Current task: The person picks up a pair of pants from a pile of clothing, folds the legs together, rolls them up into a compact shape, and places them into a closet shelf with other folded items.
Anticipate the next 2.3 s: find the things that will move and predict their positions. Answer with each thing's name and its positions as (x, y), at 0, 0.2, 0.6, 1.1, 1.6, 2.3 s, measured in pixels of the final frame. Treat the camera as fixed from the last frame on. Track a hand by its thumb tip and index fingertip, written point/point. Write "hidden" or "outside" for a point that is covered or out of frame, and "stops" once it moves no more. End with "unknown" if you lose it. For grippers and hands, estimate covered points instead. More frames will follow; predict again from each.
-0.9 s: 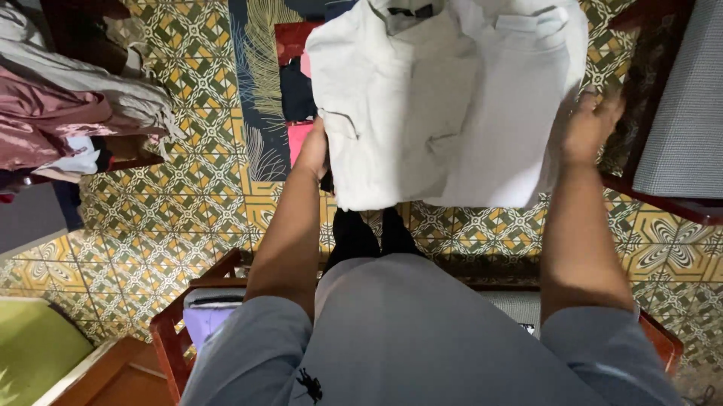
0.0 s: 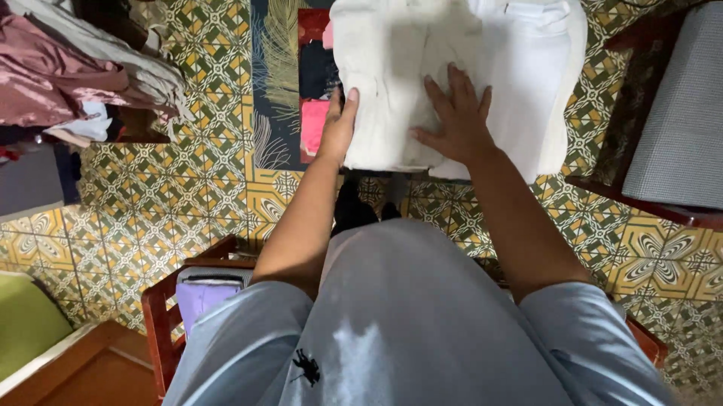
folded white jacket: (407, 81) (402, 86) (400, 85) (391, 99) (394, 99) (397, 99)
left hand: (359, 94)/(335, 87) (367, 101)/(340, 91) (370, 112)/(337, 98) (369, 117)/(338, 95) (375, 124)/(352, 105) (404, 79)/(392, 28)
right hand: (411, 137)/(427, 81) (416, 137)/(431, 87) (438, 167)/(438, 158) (389, 172)/(385, 165) (394, 161)/(397, 163) (394, 159)/(394, 166)

